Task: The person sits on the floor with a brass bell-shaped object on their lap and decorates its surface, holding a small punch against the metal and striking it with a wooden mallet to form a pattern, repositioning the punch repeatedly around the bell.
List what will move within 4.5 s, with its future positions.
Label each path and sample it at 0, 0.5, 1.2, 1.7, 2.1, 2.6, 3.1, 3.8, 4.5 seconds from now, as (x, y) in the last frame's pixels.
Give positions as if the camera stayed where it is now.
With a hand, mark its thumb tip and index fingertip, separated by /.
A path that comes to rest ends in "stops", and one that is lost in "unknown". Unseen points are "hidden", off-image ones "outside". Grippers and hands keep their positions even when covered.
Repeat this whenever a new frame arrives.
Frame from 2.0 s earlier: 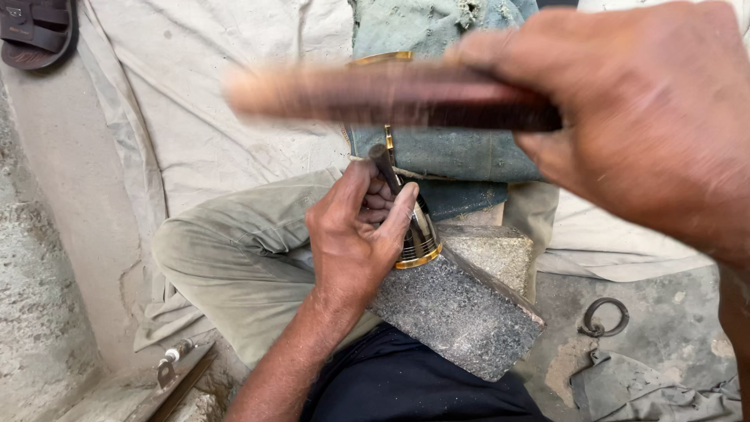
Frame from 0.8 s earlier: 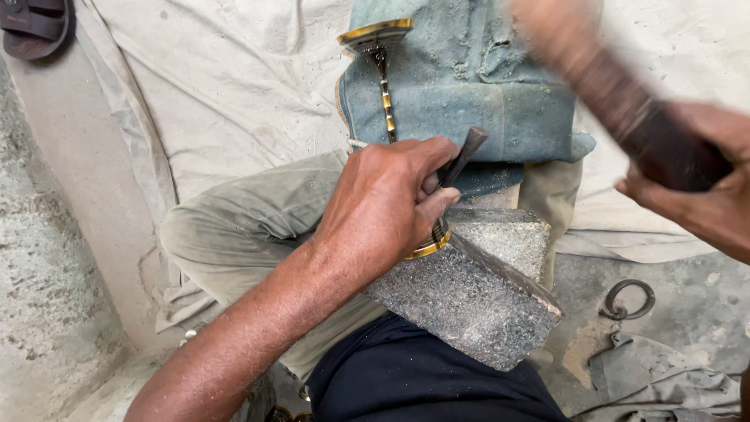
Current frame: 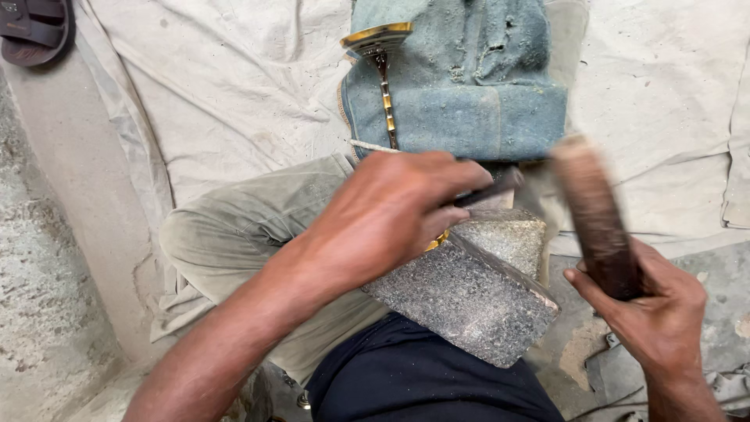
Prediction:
wooden mallet stick: (600, 232) (464, 194) (479, 189) (586, 150) (668, 84) (599, 99) (522, 49) (414, 61) (472, 127)
small metal punch: (480, 195) (380, 226) (358, 207) (380, 172) (408, 161) (413, 155) (393, 159) (368, 179) (359, 207)
bell-shaped brass goblet: (429, 232) (402, 222) (396, 214) (415, 215) stops
left hand: (465, 222)/(493, 187) (375, 241)/(368, 217) (363, 226)/(351, 197) (394, 191)/(390, 157) (416, 182)/(416, 128) (417, 189)/(415, 126) (402, 189)/(387, 137) (395, 202)/(371, 175) (388, 210)/(365, 200)
right hand: (580, 272)/(595, 245) (461, 261)/(442, 202) (473, 268)/(457, 193) (546, 248)/(567, 182) (601, 197)/(616, 129) (612, 158)/(599, 82) (570, 120)/(539, 51) (534, 93)/(473, 31) (560, 160)/(531, 84)

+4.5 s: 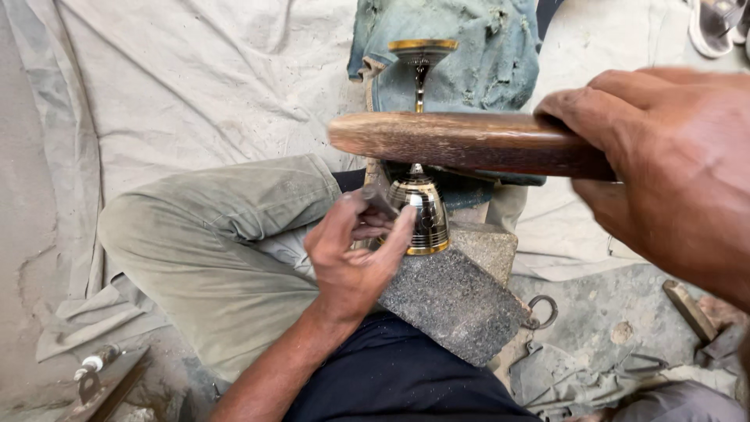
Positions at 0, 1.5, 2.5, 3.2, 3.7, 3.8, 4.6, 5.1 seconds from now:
wooden mallet stick: (498, 143) (488, 113) (578, 114) (548, 215) (588, 225) (539, 211) (460, 200) (454, 204)
small metal punch: (383, 204) (406, 166) (447, 165) (481, 202) (401, 188) (377, 190) (367, 208) (366, 213)
left hand: (412, 210)/(391, 198) (432, 181)/(407, 176) (452, 194)/(440, 168) (467, 232)/(476, 194) (405, 215)/(401, 178) (386, 213)/(385, 181) (378, 229)/(375, 202) (374, 232)/(369, 205)
right hand: (573, 179)/(555, 115) (562, 121)/(515, 51) (586, 164)/(576, 112) (543, 252)/(556, 230) (536, 264)/(555, 240) (513, 261)/(525, 239) (477, 264)/(465, 222) (473, 261)/(463, 215)

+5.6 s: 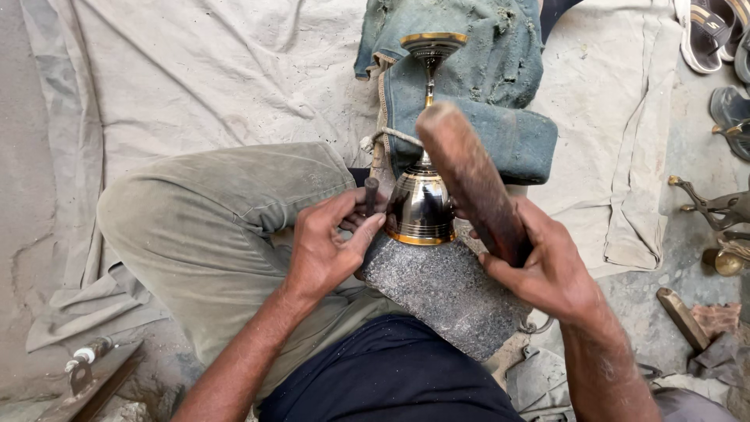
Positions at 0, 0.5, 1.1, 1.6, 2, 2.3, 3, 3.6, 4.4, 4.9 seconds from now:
wooden mallet stick: (478, 190) (481, 167) (463, 174) (582, 164) (631, 177) (557, 146) (574, 188) (680, 164) (577, 203) (577, 264)
small metal punch: (370, 198) (383, 248) (389, 255) (429, 175) (480, 170) (469, 168) (484, 170) (427, 158) (488, 184) (496, 221)
left hand: (380, 220)/(377, 194) (382, 247)/(395, 233) (379, 249)/(392, 235) (438, 203)/(434, 158) (473, 199)/(493, 144) (466, 197)/(483, 154) (471, 197)/(487, 154) (447, 185)/(426, 166) (462, 203)/(485, 173) (474, 206)/(495, 205)
right hand: (486, 260)/(472, 201) (480, 239)/(464, 173) (473, 240)/(456, 185) (536, 233)/(555, 180) (559, 229)/(569, 206) (559, 214)/(562, 190) (583, 250)/(600, 240) (594, 194)/(606, 166) (580, 249)/(592, 234) (532, 288)/(545, 285)

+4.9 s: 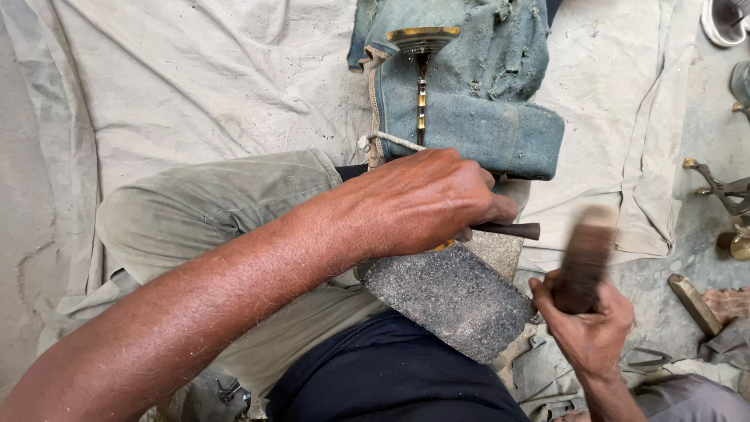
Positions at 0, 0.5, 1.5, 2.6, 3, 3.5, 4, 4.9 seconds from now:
wooden mallet stick: (584, 264) (643, 279) (601, 244) (496, 121) (455, 42) (684, 56) (573, 223) (583, 173)
small metal punch: (498, 229) (498, 212) (479, 209) (394, 181) (380, 195) (428, 160) (497, 184) (478, 176)
left hand: (474, 213)/(497, 211) (480, 228)/(503, 209) (458, 231)/(495, 196) (418, 199)/(392, 176) (412, 201)/(385, 207) (442, 189)/(425, 157) (472, 209)/(517, 168) (459, 201)/(482, 160)
right hand: (537, 289)/(550, 285) (556, 279)/(572, 273) (570, 249)/(583, 237) (589, 118)/(552, 79) (489, 97)/(474, 13) (595, 157)/(616, 154) (533, 254)/(549, 248) (576, 211)/(584, 202)

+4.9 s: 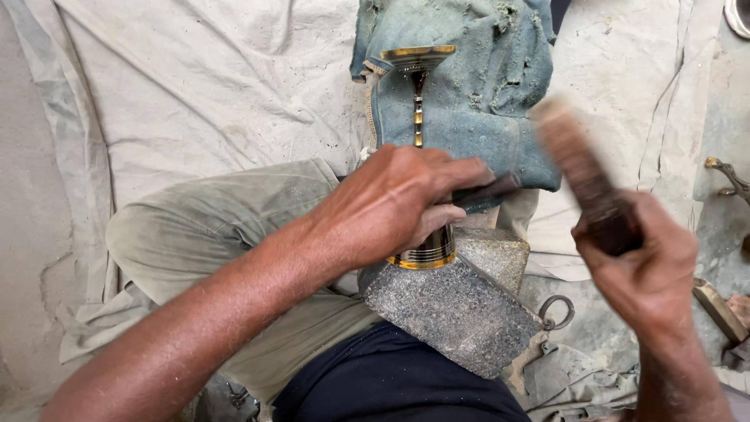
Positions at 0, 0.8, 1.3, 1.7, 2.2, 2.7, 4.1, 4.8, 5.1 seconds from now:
wooden mallet stick: (592, 185) (581, 59) (525, 89) (436, 80) (567, 58) (639, 128) (626, 149) (468, 158) (537, 137)
small metal punch: (478, 195) (420, 178) (388, 192) (391, 189) (431, 181) (475, 183) (398, 199) (404, 212) (422, 188)
left hand: (459, 220)/(482, 178) (434, 204)/(414, 167) (421, 200)/(387, 202) (424, 198)/(390, 203) (447, 203)/(430, 167) (469, 215)/(471, 173) (428, 213)/(408, 203) (431, 215)/(403, 208) (443, 211)/(424, 187)
right hand: (585, 225)/(593, 216) (587, 141)/(573, 95) (609, 131)/(610, 69) (557, 116)/(534, 41) (610, 132)/(594, 85) (606, 210)/(620, 193) (593, 201)/(610, 189) (577, 168)/(568, 112) (623, 164)/(603, 118)

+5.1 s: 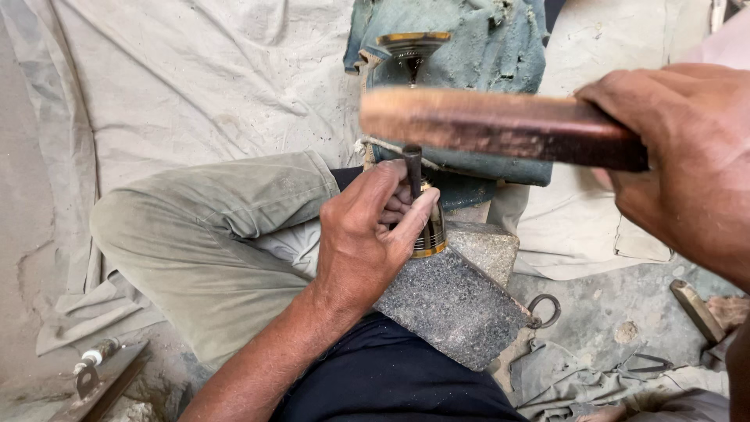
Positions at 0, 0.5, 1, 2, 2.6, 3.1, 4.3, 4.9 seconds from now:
wooden mallet stick: (527, 128) (604, 117) (596, 182) (599, 282) (630, 111) (449, 92) (650, 224) (698, 176)
small metal punch: (415, 176) (454, 173) (480, 188) (483, 247) (365, 169) (368, 175) (462, 179) (446, 177)
left hand: (434, 199)/(416, 174) (454, 205)/(448, 165) (463, 219)/(469, 187) (450, 252)/(481, 237) (392, 187)/(372, 180) (397, 186)/(374, 184) (446, 212)/(473, 165) (435, 212)/(450, 161)
right hand: (608, 155)/(590, 109) (607, 192)/(613, 160) (577, 242)/(585, 228) (552, 266)/(574, 262) (581, 187)/(601, 176) (531, 71)/(508, 52) (587, 272)/(626, 225) (593, 237)/(625, 190)

